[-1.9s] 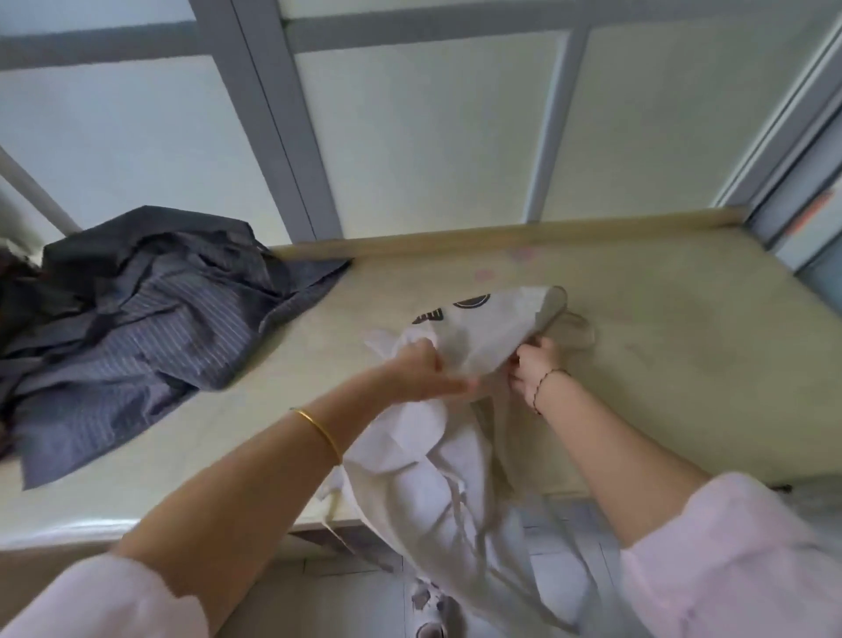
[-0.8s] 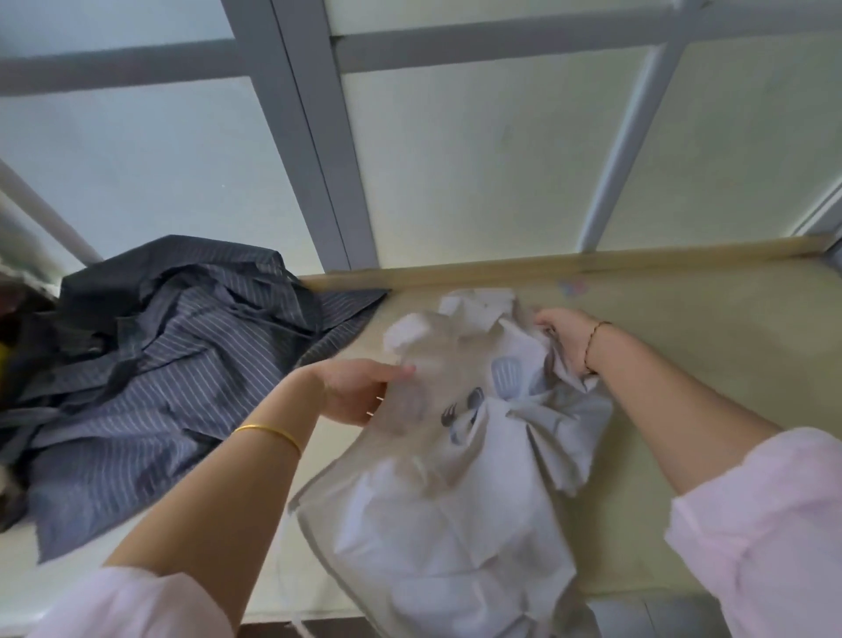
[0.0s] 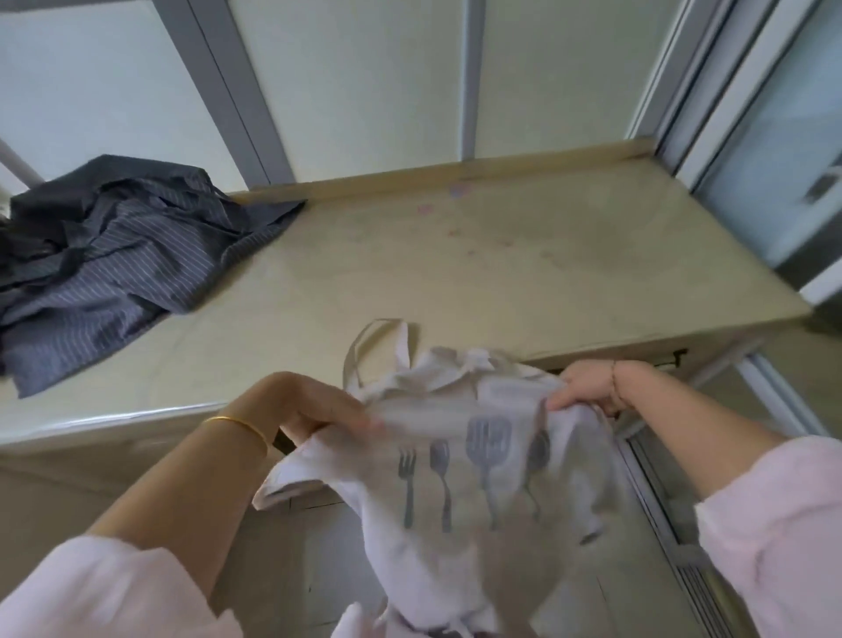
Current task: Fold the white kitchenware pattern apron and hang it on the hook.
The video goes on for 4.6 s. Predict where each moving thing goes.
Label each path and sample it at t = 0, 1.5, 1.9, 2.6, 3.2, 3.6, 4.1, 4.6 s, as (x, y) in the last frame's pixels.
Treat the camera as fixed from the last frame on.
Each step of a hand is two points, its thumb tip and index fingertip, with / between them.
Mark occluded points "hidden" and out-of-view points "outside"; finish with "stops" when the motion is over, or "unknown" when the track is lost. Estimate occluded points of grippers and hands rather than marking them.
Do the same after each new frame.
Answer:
white apron with kitchenware print: (460, 506) (339, 360) (439, 254) (449, 268) (434, 250) (436, 248) (439, 263) (440, 254)
left hand: (387, 439)/(380, 453) (256, 181)/(241, 175) (459, 174)/(464, 137) (422, 268)/(417, 222) (393, 191)/(398, 176) (413, 199)/(390, 199) (425, 209)/(410, 207) (364, 161)/(371, 161)
right hand: (548, 413)/(549, 414) (422, 213)/(419, 225) (588, 212)/(610, 203) (478, 231)/(475, 228) (446, 183)/(446, 185) (445, 156)/(441, 152) (457, 186)/(447, 185) (476, 186)/(467, 178)

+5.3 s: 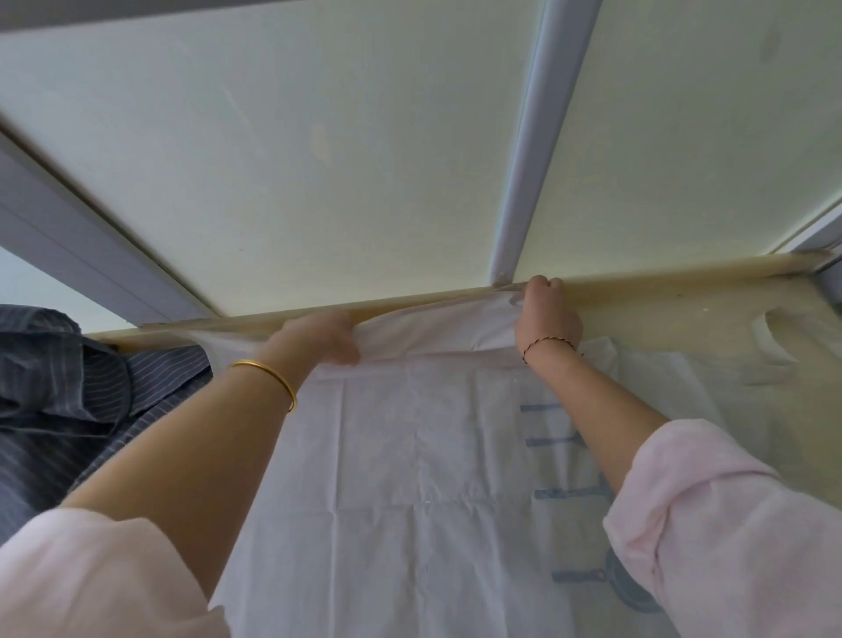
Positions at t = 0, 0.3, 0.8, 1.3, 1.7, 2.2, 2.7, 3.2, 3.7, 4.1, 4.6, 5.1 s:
white apron with kitchenware print: (447, 489) (443, 488) (450, 488) (466, 530) (478, 595) outside outside outside (459, 539) (474, 521) (479, 507) (483, 504)
left hand: (349, 355)/(343, 344) (313, 321)/(306, 309) (371, 425)/(384, 400) (478, 589)/(478, 576) outside outside outside outside (308, 436)/(320, 387) (428, 406)/(438, 371) (448, 408)/(468, 366) (410, 377)/(420, 344)
right hand: (542, 308)/(538, 294) (519, 308)/(516, 286) (534, 426)/(527, 396) (592, 577)/(575, 529) outside outside outside outside (569, 385)/(576, 373) (508, 437)/(548, 469) (609, 291)/(590, 289) (532, 364)/(538, 353)

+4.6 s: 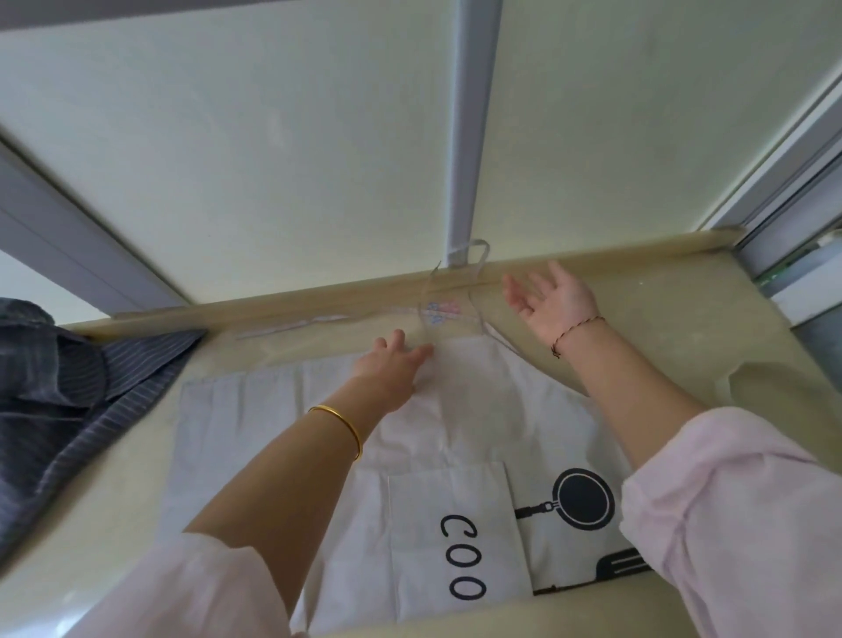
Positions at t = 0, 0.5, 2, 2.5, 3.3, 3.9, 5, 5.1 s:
white apron with kitchenware print: (441, 467) (445, 466) (455, 457) (443, 471) (436, 475) (435, 472) (390, 489) (393, 486)
left hand: (411, 380)/(428, 342) (375, 354)/(384, 324) (235, 462)/(235, 437) (170, 520)/(150, 513) (170, 518)/(160, 506) (162, 525)/(156, 488) (410, 427)/(409, 396) (411, 419)/(411, 396)
right hand: (548, 265)/(534, 266) (487, 337)/(493, 328) (349, 466)/(351, 459) (307, 517)/(326, 468) (306, 526)/(329, 464) (310, 528)/(325, 461) (459, 425)/(457, 388) (466, 424)/(461, 393)

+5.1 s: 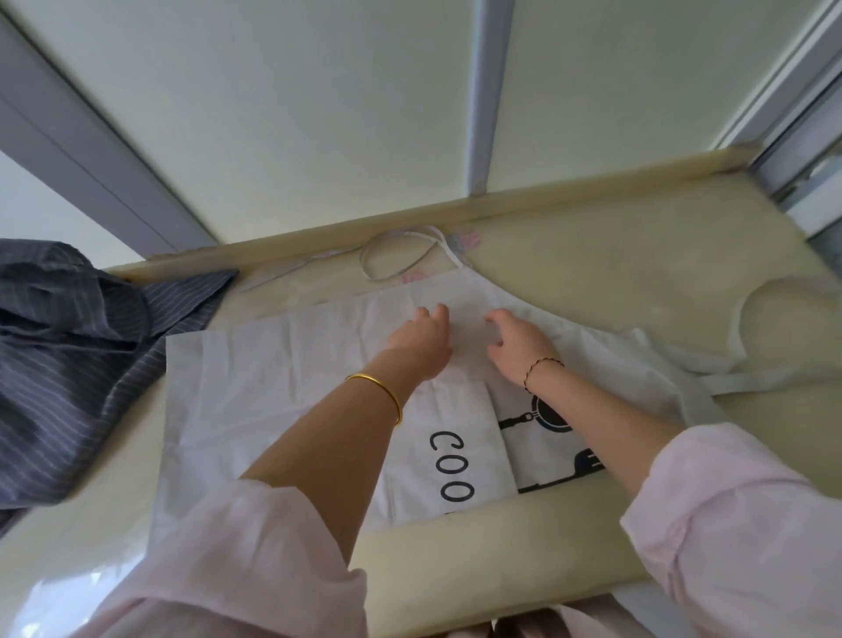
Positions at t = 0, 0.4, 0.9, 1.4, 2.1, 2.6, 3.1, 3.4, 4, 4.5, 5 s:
white apron with kitchenware print: (428, 401) (457, 399) (444, 390) (439, 396) (448, 390) (475, 395) (489, 396) (492, 397) (511, 402) (506, 405) (498, 396)
left hand: (442, 339)/(438, 319) (514, 344)/(515, 347) (527, 330)/(526, 320) (556, 341)/(537, 307) (530, 324)/(532, 298) (608, 329)/(593, 326) (600, 337)/(578, 316) (608, 353)/(602, 335) (727, 406)/(671, 398) (689, 470)/(671, 461) (738, 357)/(697, 332)
right hand: (493, 341)/(486, 315) (545, 332)/(530, 328) (564, 317)/(556, 302) (601, 335)/(604, 311) (632, 362)/(650, 357) (657, 324)/(659, 321) (664, 382)/(676, 390) (678, 377)/(707, 388) (720, 393)/(749, 389) (727, 393)/(747, 399) (758, 341)/(746, 300)

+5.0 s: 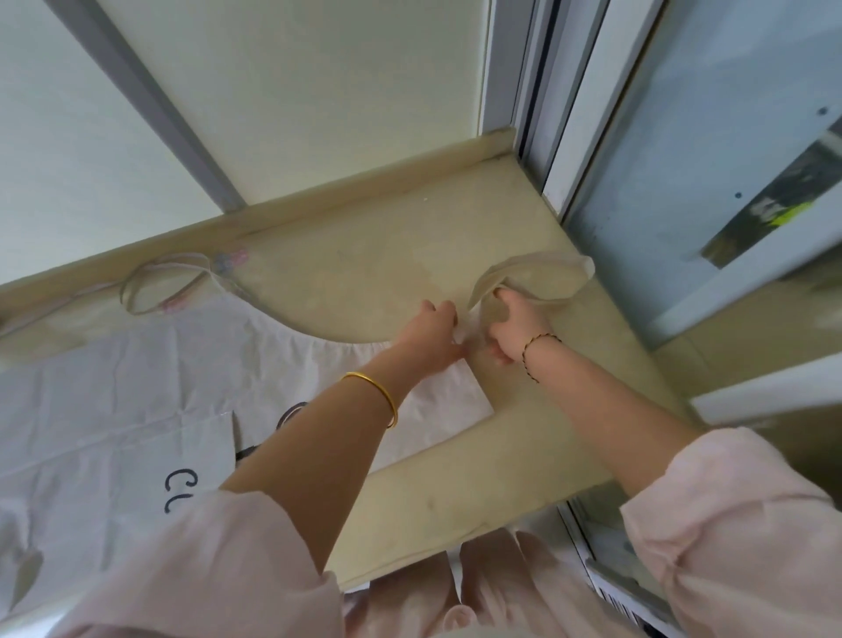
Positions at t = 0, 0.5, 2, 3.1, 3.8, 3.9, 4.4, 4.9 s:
white apron with kitchenware print: (217, 421) (216, 421) (175, 425) (177, 432) (196, 430) (195, 426) (200, 429) (171, 417)
left hand: (474, 345)/(448, 324) (470, 346)/(445, 322) (284, 348)/(277, 332) (269, 389)/(254, 398) (110, 375)/(113, 353) (83, 367)/(93, 342) (102, 350)/(101, 338) (61, 375)/(60, 352)
right hand: (494, 327)/(492, 286) (459, 321)/(472, 318) (408, 374)/(396, 349) (375, 356)/(373, 348) (227, 326)/(210, 317) (207, 322)/(180, 303) (216, 325)/(208, 293) (172, 330)/(150, 312)

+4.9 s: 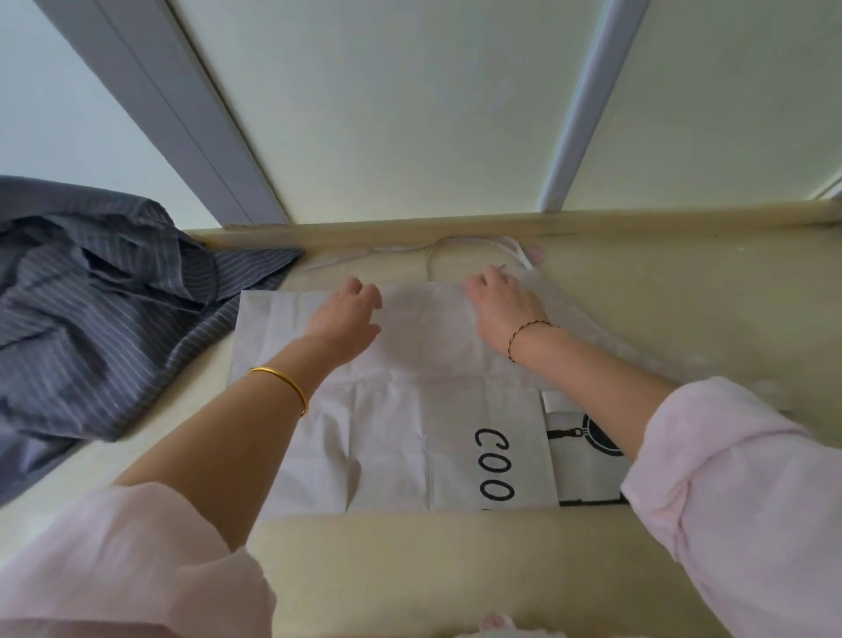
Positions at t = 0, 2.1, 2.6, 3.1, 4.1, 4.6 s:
white apron with kitchenware print: (467, 395) (461, 401) (460, 431) (501, 449) (526, 444) (494, 439)
left hand: (378, 323)/(377, 301) (376, 313)/(371, 285) (312, 387)/(325, 379) (407, 495)/(420, 464) (306, 467)/(298, 431) (230, 431)/(218, 441)
right hand: (496, 313)/(473, 288) (502, 286)/(489, 279) (552, 378)/(547, 383) (592, 503)/(568, 474) (493, 486)/(479, 453) (452, 489)/(460, 384)

